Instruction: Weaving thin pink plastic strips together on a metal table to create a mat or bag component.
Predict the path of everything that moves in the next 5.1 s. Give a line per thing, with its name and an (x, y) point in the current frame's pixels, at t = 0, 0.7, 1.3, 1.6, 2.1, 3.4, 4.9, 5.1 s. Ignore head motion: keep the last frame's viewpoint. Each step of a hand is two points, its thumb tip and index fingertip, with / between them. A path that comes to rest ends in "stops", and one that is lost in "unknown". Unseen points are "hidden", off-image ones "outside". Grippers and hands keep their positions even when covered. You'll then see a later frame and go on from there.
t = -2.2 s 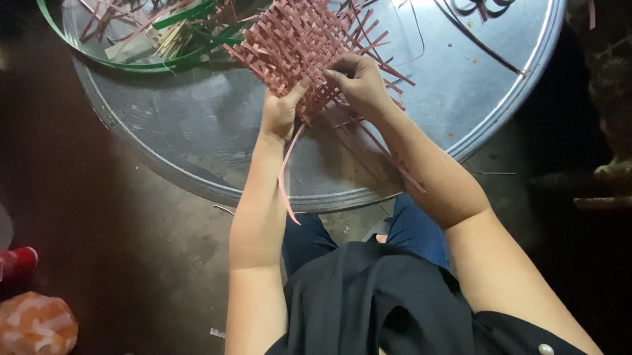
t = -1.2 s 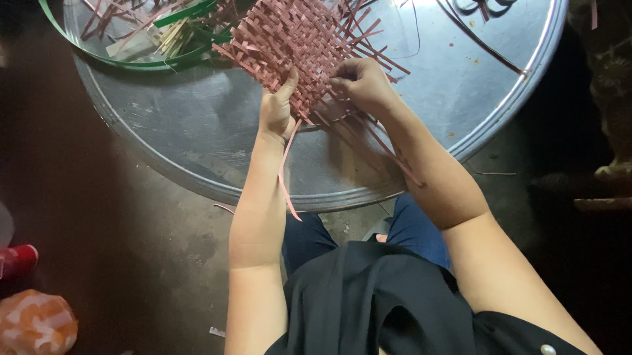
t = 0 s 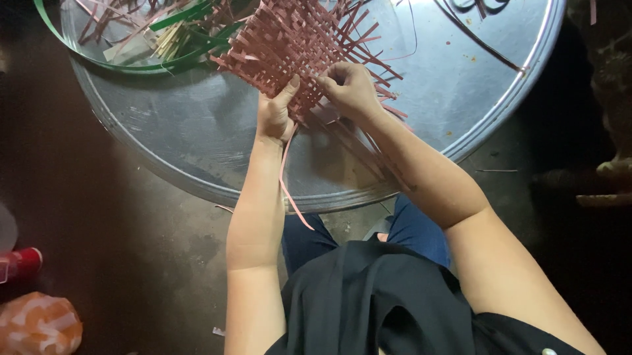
left hand: (296, 77)/(291, 58) (306, 80)/(297, 64) (304, 78)/(300, 63) (304, 79)/(300, 64) (310, 82)/(307, 67) (306, 74)/(288, 57) (301, 79)/(296, 67) (302, 83)/(298, 68)
right hand: (320, 78)/(324, 88) (315, 75)/(328, 89) (316, 76)/(326, 89) (317, 77)/(324, 87) (319, 79)/(328, 89) (319, 80)/(320, 78) stops

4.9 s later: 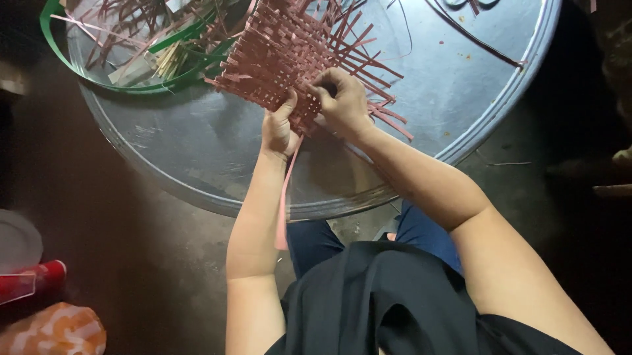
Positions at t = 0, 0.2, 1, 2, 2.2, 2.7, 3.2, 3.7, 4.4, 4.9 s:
pink woven plastic mat: (279, 65) (286, 61) (280, 63) (280, 60) (284, 60) (278, 62) (284, 64) (301, 60) (313, 67) (243, 62)
left hand: (295, 88)/(290, 76) (297, 91)/(293, 76) (289, 86)/(280, 71) (292, 88)/(288, 74) (297, 87)/(292, 71) (289, 82)/(296, 75) (296, 85)/(293, 69) (310, 100)/(311, 88) (324, 103)/(326, 93) (263, 77)/(273, 82)
right hand: (313, 88)/(313, 85) (322, 88)/(311, 83) (316, 92)/(321, 89) (317, 91)/(317, 90) (317, 85)/(317, 84) (318, 97)/(320, 97) (316, 83)/(318, 85) (314, 80)/(318, 81) (332, 60)/(331, 66) (314, 81)/(315, 81)

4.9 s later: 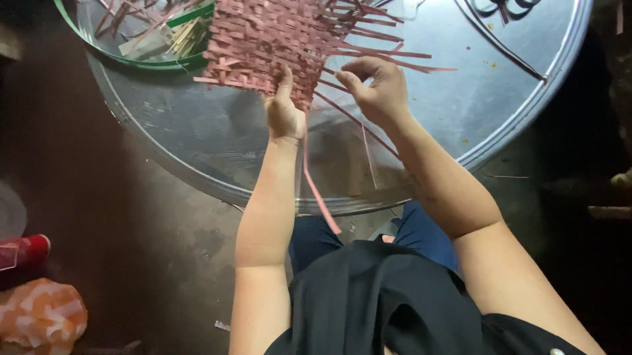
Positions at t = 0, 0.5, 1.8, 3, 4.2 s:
pink woven plastic mat: (269, 47) (285, 38) (295, 48) (331, 56) (335, 59)
left hand: (287, 65)/(295, 72) (301, 71)/(298, 57) (288, 63)/(275, 69) (329, 87)/(330, 79) (337, 90)/(337, 76)
right hand: (340, 74)/(341, 74) (329, 71)/(331, 73) (404, 43)/(406, 55) (338, 74)/(356, 88) (337, 72)/(338, 73)

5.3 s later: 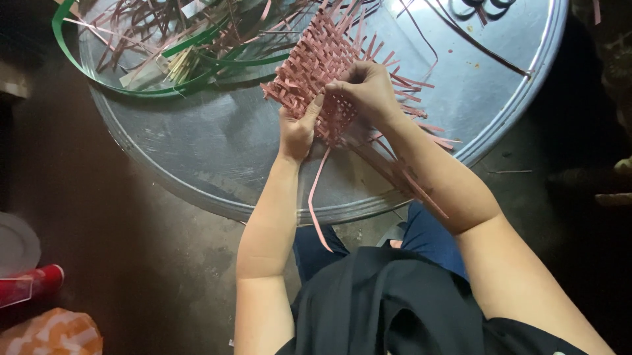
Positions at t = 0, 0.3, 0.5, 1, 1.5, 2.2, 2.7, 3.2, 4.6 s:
pink woven plastic mat: (316, 75) (312, 72) (315, 79) (261, 63) (253, 58) (275, 62) (285, 66) (304, 60) (237, 56)
left hand: (321, 97)/(323, 83) (311, 89)/(308, 77) (318, 96)/(320, 82) (250, 81)/(249, 68) (238, 81)/(244, 67) (292, 98)/(298, 79) (303, 104)/(305, 94) (317, 96)/(317, 79) (264, 83)/(268, 74)
right hand: (324, 86)/(342, 87) (329, 68)/(340, 79) (321, 86)/(345, 91) (364, 37)/(367, 43) (326, 107)/(316, 105) (321, 89)/(328, 85) (320, 93)/(342, 92) (325, 80)/(327, 70) (345, 60)/(349, 61)

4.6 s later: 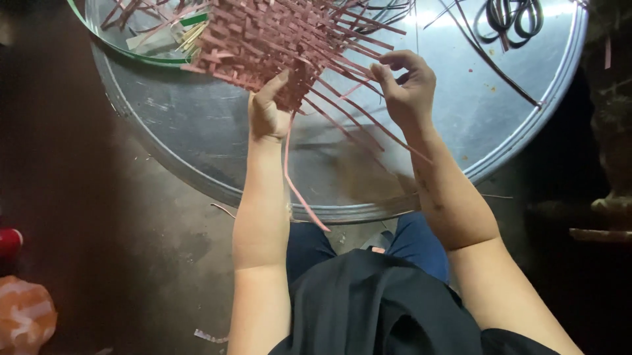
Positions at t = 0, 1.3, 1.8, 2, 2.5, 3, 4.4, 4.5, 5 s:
pink woven plastic mat: (267, 41) (251, 38) (264, 38) (266, 38) (280, 41) (291, 40) (305, 51) (301, 49) (294, 49)
left hand: (288, 74)/(292, 65) (256, 61)/(260, 49) (272, 63)/(272, 53) (275, 63)/(272, 53) (292, 69)/(289, 56) (302, 69)/(296, 61) (304, 94)/(308, 69) (300, 96)/(302, 101) (284, 76)/(303, 66)
right hand: (375, 65)/(379, 66) (369, 67)/(375, 69) (358, 79)/(358, 67) (362, 75)/(357, 74) (362, 75)/(365, 69) (358, 79)/(362, 65) (370, 75)/(364, 81) (373, 73)/(362, 84) (367, 88)/(358, 85)

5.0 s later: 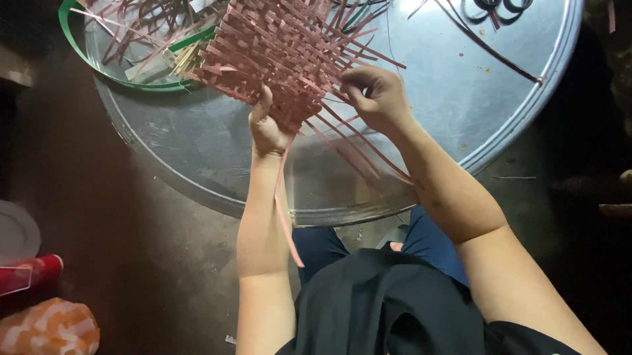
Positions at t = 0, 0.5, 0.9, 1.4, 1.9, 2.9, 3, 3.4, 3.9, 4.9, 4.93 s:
pink woven plastic mat: (272, 59) (287, 61) (280, 61) (283, 61) (287, 62) (285, 59) (285, 57) (284, 57) (297, 62) stops
left hand: (265, 87)/(284, 73) (278, 87)/(301, 76) (270, 87)/(283, 73) (269, 85)/(290, 81) (283, 85)/(294, 79) (297, 99)/(306, 92) (298, 97)/(307, 93) (299, 98)/(297, 82) (312, 101)/(315, 86) (303, 106)/(307, 97) (305, 106)/(309, 97)
right hand: (350, 87)/(340, 85) (378, 64)/(341, 70) (347, 75)/(342, 80) (344, 84)/(343, 90) (342, 87)/(342, 94) (344, 80)/(350, 90) (345, 78)/(349, 90) (346, 80)/(344, 83) (343, 79)/(345, 82) (341, 87)/(346, 92) (341, 86)/(348, 92)

